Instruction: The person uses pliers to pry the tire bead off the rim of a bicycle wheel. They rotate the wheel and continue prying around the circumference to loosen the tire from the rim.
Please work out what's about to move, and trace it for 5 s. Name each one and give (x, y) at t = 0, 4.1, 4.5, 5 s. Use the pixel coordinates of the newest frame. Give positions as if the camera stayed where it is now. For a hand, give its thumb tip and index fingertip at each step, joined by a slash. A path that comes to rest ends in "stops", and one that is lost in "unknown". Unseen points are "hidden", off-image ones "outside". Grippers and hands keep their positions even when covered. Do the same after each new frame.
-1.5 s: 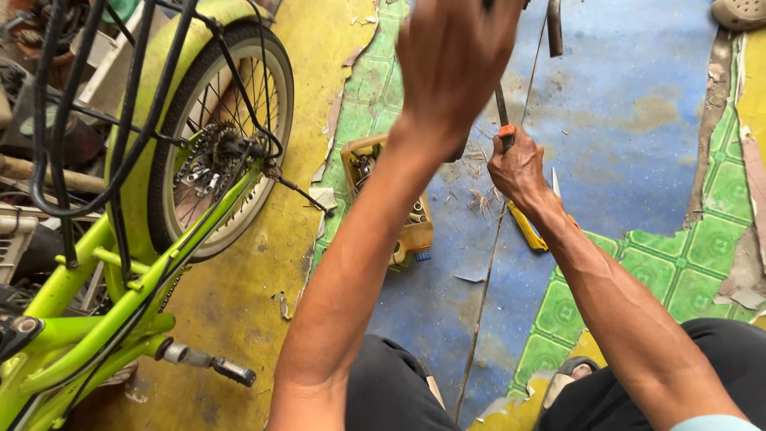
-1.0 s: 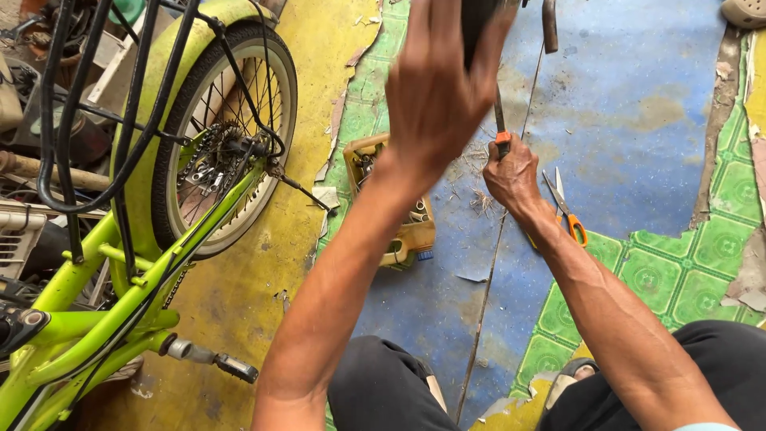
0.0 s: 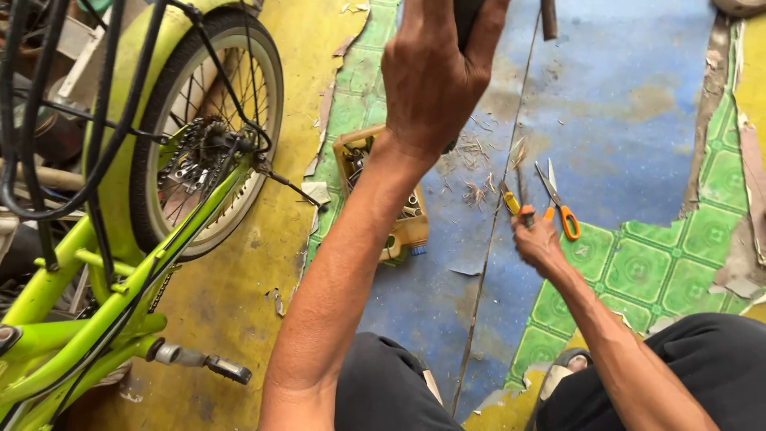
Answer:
orange-handled long-nose pliers: (525, 208) (505, 97) (511, 92) (499, 159)
bicycle wheel with knobby black tire: (467, 24) (477, 56) stops
left hand: (499, 2)/outside outside outside outside
right hand: (508, 216)/(510, 228) (493, 112)/(491, 125) (498, 104)/(505, 124) (484, 161)/(487, 173)

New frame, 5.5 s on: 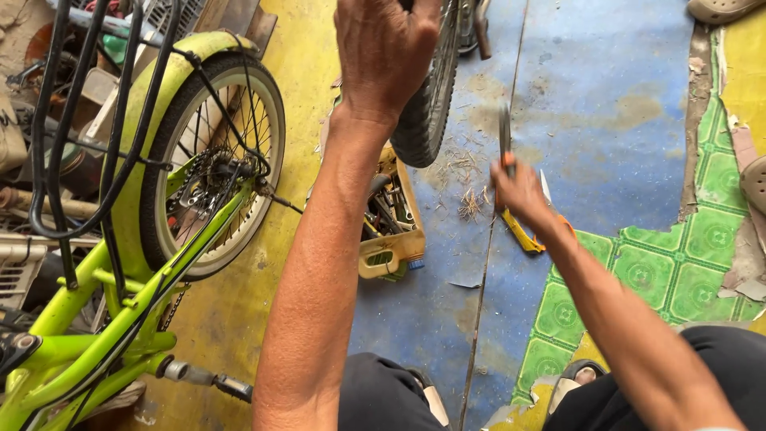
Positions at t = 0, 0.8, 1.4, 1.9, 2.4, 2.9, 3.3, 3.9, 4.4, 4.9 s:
orange-handled long-nose pliers: (506, 153) (490, 96) (497, 189) (489, 124) (467, 120) (468, 128) (493, 205) (487, 128) (506, 152) (476, 99)
bicycle wheel with knobby black tire: (437, 78) (428, 71) (418, 33) (419, 31) (420, 39) (418, 43) (416, 46) (418, 37) (421, 48) (419, 42)
left hand: outside outside (437, 25)/outside (434, 139)/(381, 76) (430, 166)/(391, 120) (419, 169)/(398, 147) (444, 153)/(385, 86) (429, 161)/(401, 129) (428, 165)/(406, 144) (424, 167)/(402, 147)
right hand: (490, 164)/(494, 179) (478, 107)/(484, 122) (483, 192)/(486, 210) (480, 138)/(481, 147) (456, 129)/(458, 146) (458, 140)/(463, 159) (488, 210)/(486, 219) (478, 142)/(479, 153) (502, 164)/(494, 170) (465, 109)/(473, 135)

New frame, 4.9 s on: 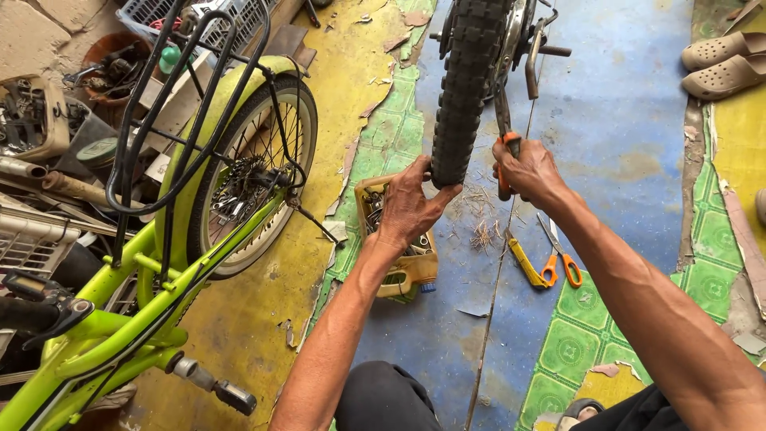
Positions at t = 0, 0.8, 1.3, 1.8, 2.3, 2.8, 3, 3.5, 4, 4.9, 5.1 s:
orange-handled long-nose pliers: (506, 136) (504, 139) (512, 174) (514, 154) (507, 132) (510, 129) (505, 151) (537, 223) (506, 146) (495, 146) (502, 142)
left hand: (461, 188)/(442, 168) (456, 191)/(438, 173) (470, 175)/(440, 151) (469, 181)/(432, 139) (458, 186)/(438, 169) (457, 186)/(439, 170) (457, 186)/(440, 170) (465, 184)/(439, 155) (470, 179)/(445, 156) (470, 180)/(444, 159) (473, 172)/(449, 153)
right hand: (496, 144)/(500, 168) (490, 146)/(496, 166) (500, 181)/(503, 199) (502, 162)/(504, 173) (494, 139)/(499, 157) (496, 135)/(504, 153) (496, 160)/(501, 170) (526, 232)/(536, 253) (495, 156)/(499, 173) stops

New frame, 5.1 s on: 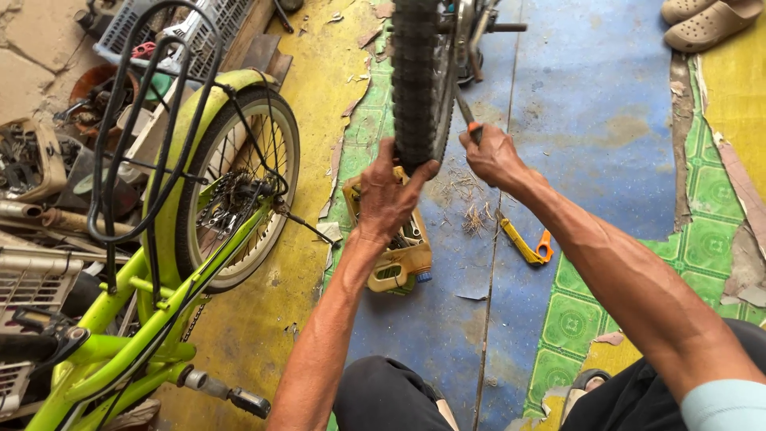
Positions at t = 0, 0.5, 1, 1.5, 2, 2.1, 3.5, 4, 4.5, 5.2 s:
orange-handled long-nose pliers: (472, 126) (505, 161) (522, 127) (491, 118) (480, 102) (479, 109) (466, 93) (463, 95) (517, 257) (488, 128)
left hand: (436, 161)/(410, 145) (432, 133)/(405, 116) (448, 153)/(394, 109) (434, 163)/(403, 142) (433, 166)/(404, 150) (433, 165)/(405, 150) (435, 171)/(411, 155) (435, 171)/(410, 158) (440, 177)/(409, 153) (446, 179)/(387, 130)
right hand: (460, 141)/(469, 156) (496, 170)/(500, 181) (512, 141)/(513, 152) (482, 132)/(492, 146) (470, 114)/(487, 124) (470, 120)/(484, 127) (453, 104)/(458, 120) (450, 105)/(454, 123) (510, 260)/(524, 276) (479, 137)/(482, 154)

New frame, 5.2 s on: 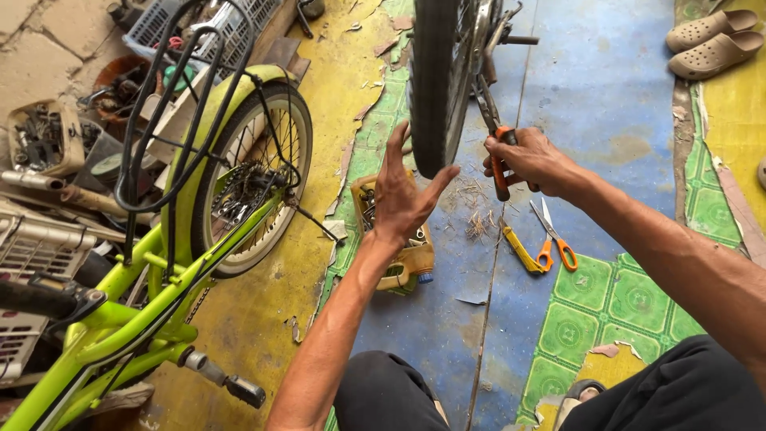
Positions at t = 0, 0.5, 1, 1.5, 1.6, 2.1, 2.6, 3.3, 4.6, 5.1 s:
orange-handled long-nose pliers: (498, 132) (491, 118) (487, 111) (492, 119) (488, 114) (481, 190) (515, 133) (503, 117) (494, 121) (494, 129)
left hand: (457, 173)/(404, 124) (439, 163)/(413, 138) (441, 163)/(414, 137) (441, 165)/(414, 138) (441, 165)/(413, 138) (441, 160)/(414, 131) (443, 103)/(409, 67) (455, 14)/outside (453, 2)/(438, 14) (452, 5)/(438, 11)
right hand: (489, 139)/(491, 156) (480, 125)/(481, 139) (480, 118)/(478, 135) (484, 128)/(499, 152) (478, 120)/(491, 145) (479, 199)/(484, 210) (512, 144)/(518, 159) (502, 130)/(517, 131) (503, 130)/(516, 111) (499, 136)/(514, 137)

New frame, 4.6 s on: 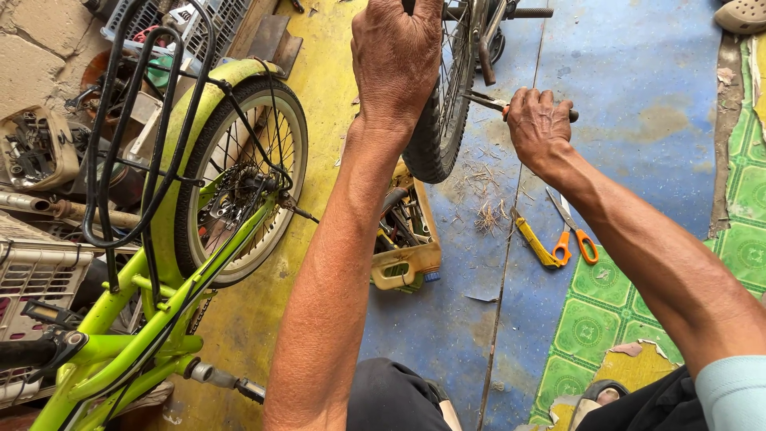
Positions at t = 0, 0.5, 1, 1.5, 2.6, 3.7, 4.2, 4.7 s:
orange-handled long-nose pliers: (503, 107) (502, 117) (545, 150) (526, 177) (500, 162) (468, 105) (465, 106) (516, 219)
right hand: (513, 117)/(527, 94) (508, 125)/(526, 124) (548, 176)/(557, 177) (520, 195)/(531, 208) (494, 175)/(504, 185) (451, 101)/(462, 119) (454, 121)/(463, 141) (507, 226)/(515, 241)

